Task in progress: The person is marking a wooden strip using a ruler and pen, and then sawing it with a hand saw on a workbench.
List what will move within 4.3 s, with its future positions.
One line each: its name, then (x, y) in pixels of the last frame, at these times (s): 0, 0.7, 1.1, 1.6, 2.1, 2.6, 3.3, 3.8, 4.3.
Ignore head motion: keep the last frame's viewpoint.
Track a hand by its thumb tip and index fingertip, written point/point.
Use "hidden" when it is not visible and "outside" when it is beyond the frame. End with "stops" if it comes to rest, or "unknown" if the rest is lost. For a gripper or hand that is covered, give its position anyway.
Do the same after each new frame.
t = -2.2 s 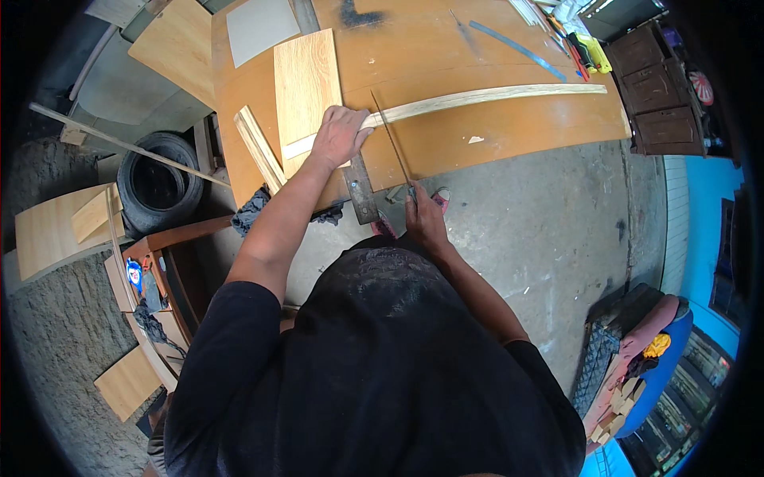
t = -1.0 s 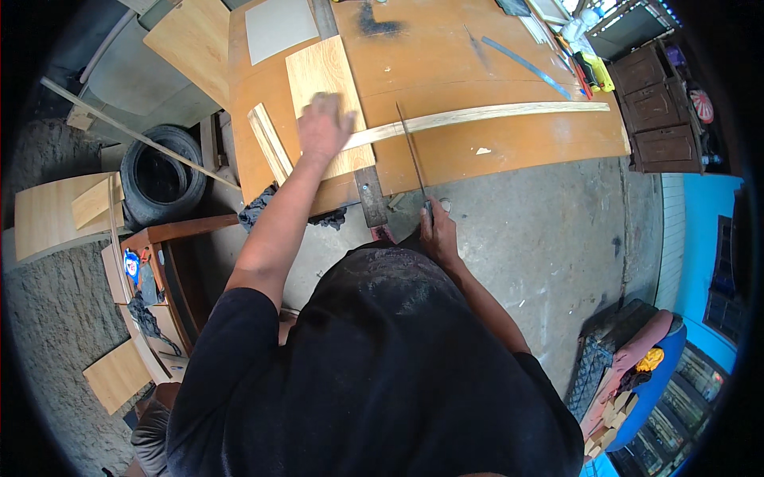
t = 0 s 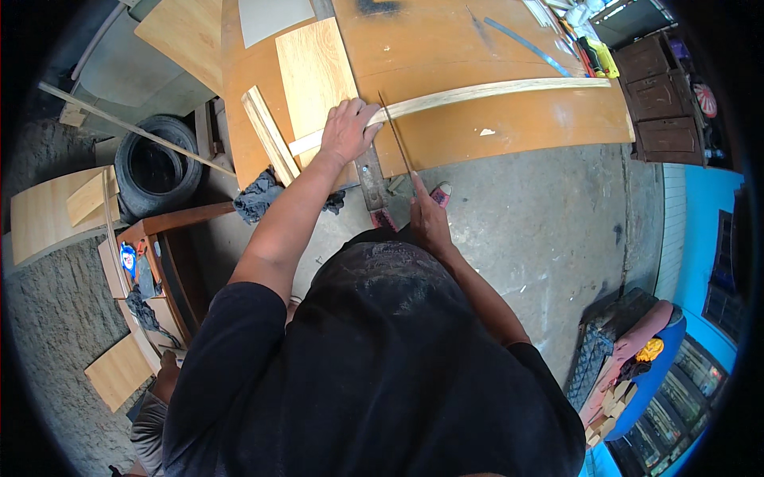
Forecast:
narrow hand saw: (399, 142) (399, 143) (398, 146) (398, 140) (394, 134) (395, 136) (398, 144) (392, 124) (399, 142)
right hand: (413, 201)/(416, 174) (411, 202)/(413, 175) (411, 205)/(412, 177) (411, 196)/(411, 169) (407, 189)/(407, 161) (407, 192)/(407, 161) (413, 196)/(409, 166) (404, 172)/(401, 141) (415, 192)/(412, 163)

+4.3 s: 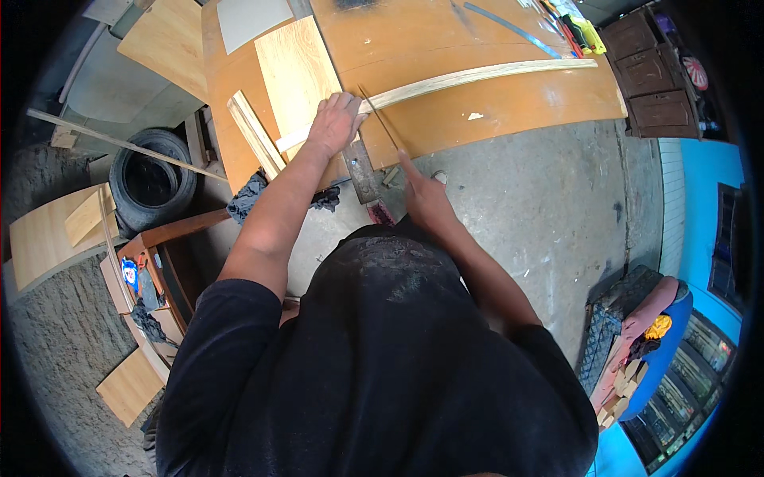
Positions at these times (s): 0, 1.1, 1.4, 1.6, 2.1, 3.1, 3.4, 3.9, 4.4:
narrow hand saw: (388, 132) (386, 129) (386, 130) (390, 138) (376, 107) (383, 121) (391, 139) (387, 131) (380, 118)
right hand: (408, 182)/(403, 153) (406, 178)/(401, 147) (404, 183)/(399, 151) (407, 190)/(403, 157) (390, 150)/(387, 120) (401, 168)/(397, 138) (409, 191)/(404, 160) (404, 177)/(400, 146) (401, 166)/(395, 133)

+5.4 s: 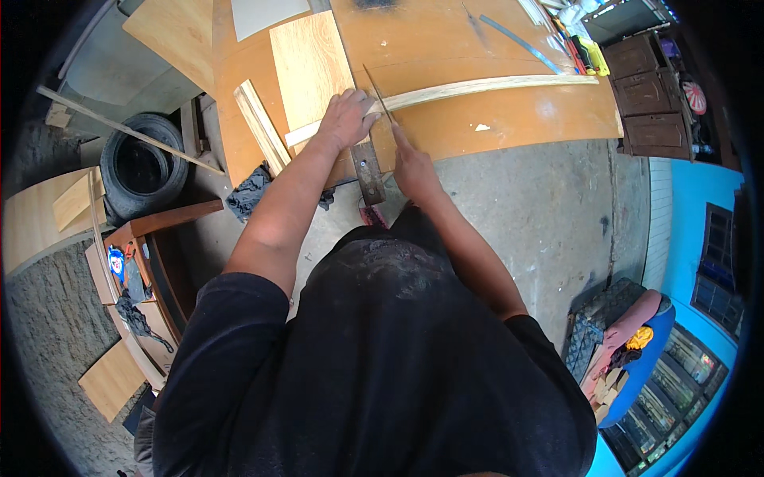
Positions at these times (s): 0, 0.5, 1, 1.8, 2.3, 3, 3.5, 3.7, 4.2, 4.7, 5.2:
narrow hand saw: (387, 111) (385, 109) (388, 118) (401, 150) (401, 152) (386, 123) (401, 149) (401, 147) (390, 143) (390, 130) (388, 135)
long wooden strip: (449, 89) (447, 89) (470, 91) (467, 87) (460, 88) (459, 93) (453, 91) (449, 92) (461, 89) stops
right hand: (401, 160)/(398, 128) (400, 156)/(399, 126) (399, 167)/(398, 134) (413, 198)/(413, 166) (418, 206)/(417, 173) (404, 168)/(402, 134) (412, 199)/(412, 168) (419, 202)/(418, 170) (399, 178)/(399, 145) (401, 186)/(403, 155) (398, 180)/(395, 146)

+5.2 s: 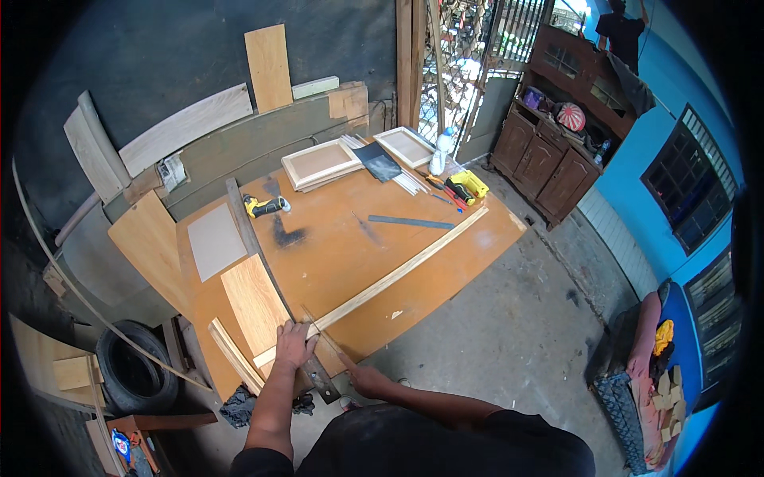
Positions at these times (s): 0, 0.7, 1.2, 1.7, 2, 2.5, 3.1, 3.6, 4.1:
narrow hand saw: (333, 343) (333, 342) (335, 339) (336, 343) (349, 357) (353, 357) (348, 354) (345, 353) (353, 356)
long wooden strip: (380, 285) (376, 287) (375, 286) (373, 287) (371, 286) (367, 290) stops
right hand: (352, 375)/(341, 350) (353, 373)/(342, 351) (357, 372)/(349, 348) (359, 375)/(351, 351) (374, 391)/(365, 367) (376, 393)/(367, 369) (372, 389)/(362, 367) (368, 386)/(359, 362) (376, 390)/(367, 367)

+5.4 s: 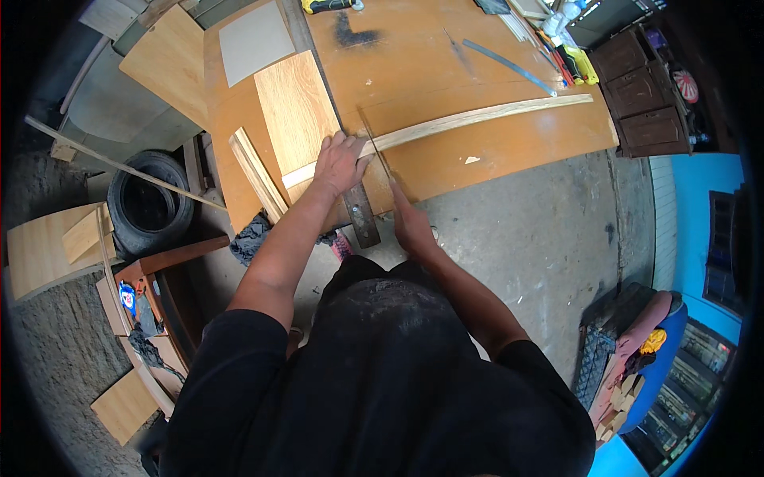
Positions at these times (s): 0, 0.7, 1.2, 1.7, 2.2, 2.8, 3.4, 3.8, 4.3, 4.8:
narrow hand saw: (383, 161) (375, 140) (374, 138) (382, 150) (399, 192) (468, 183) (493, 153) (475, 154) (467, 169) (459, 141)
long wooden strip: (444, 123) (442, 122) (442, 122) (443, 121) (491, 114) stops
short wooden strip piece: hidden hidden hidden hidden (330, 163) (329, 163) (340, 198) (300, 193) (269, 180) (269, 186)
left hand: (368, 157)/(364, 141) (371, 156)/(364, 143) (372, 157)/(365, 141) (371, 156)/(365, 141) (370, 152)/(363, 137) (365, 142)/(352, 126) (315, 150)/(311, 145) (285, 150)/(277, 142) (282, 142)/(267, 130) (400, 159)/(396, 136)
right hand: (395, 207)/(392, 181) (390, 191)/(389, 164) (395, 190)/(391, 162) (399, 200)/(395, 173) (418, 253)/(420, 225) (469, 229)/(476, 205) (503, 198)/(504, 175) (483, 207)/(489, 185) (475, 223)/(481, 203) (478, 189)/(478, 175)

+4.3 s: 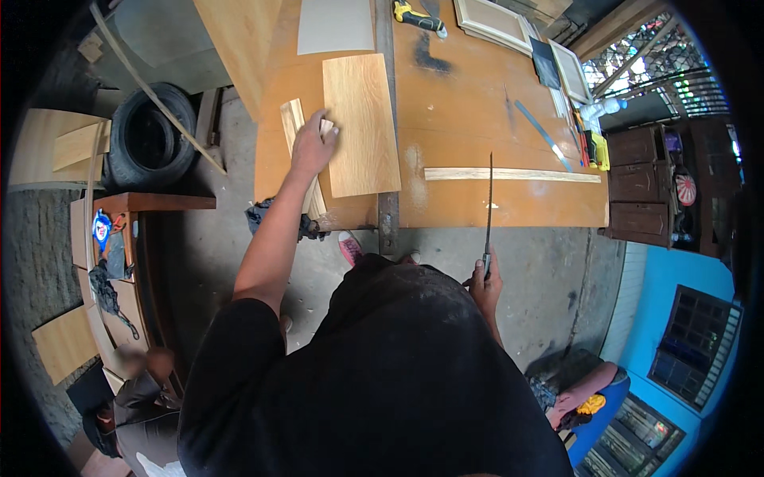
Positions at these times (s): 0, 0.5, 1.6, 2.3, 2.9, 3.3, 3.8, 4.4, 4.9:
narrow hand saw: (489, 215) (490, 189) (505, 144) (508, 151) (482, 146) (490, 127) (501, 131) stops
long wooden strip: (517, 174) (521, 175) (510, 188) (504, 191) (508, 188) (492, 191) stops
left hand: (333, 130)/(323, 112) (431, 186)/(435, 164) (426, 199)/(432, 190) (440, 203)/(448, 186) (416, 192)/(420, 172) (379, 193)/(364, 165) (378, 202)/(363, 175) (368, 201)/(359, 174) (382, 224)/(371, 206)
right hand: (479, 261)/(487, 246) (490, 234)/(491, 221) (525, 172)/(524, 166) (507, 187)/(514, 181) (490, 183)/(494, 175) (500, 155)/(503, 140) (491, 200)/(490, 182) (485, 197)/(484, 184) (538, 153)/(545, 147)

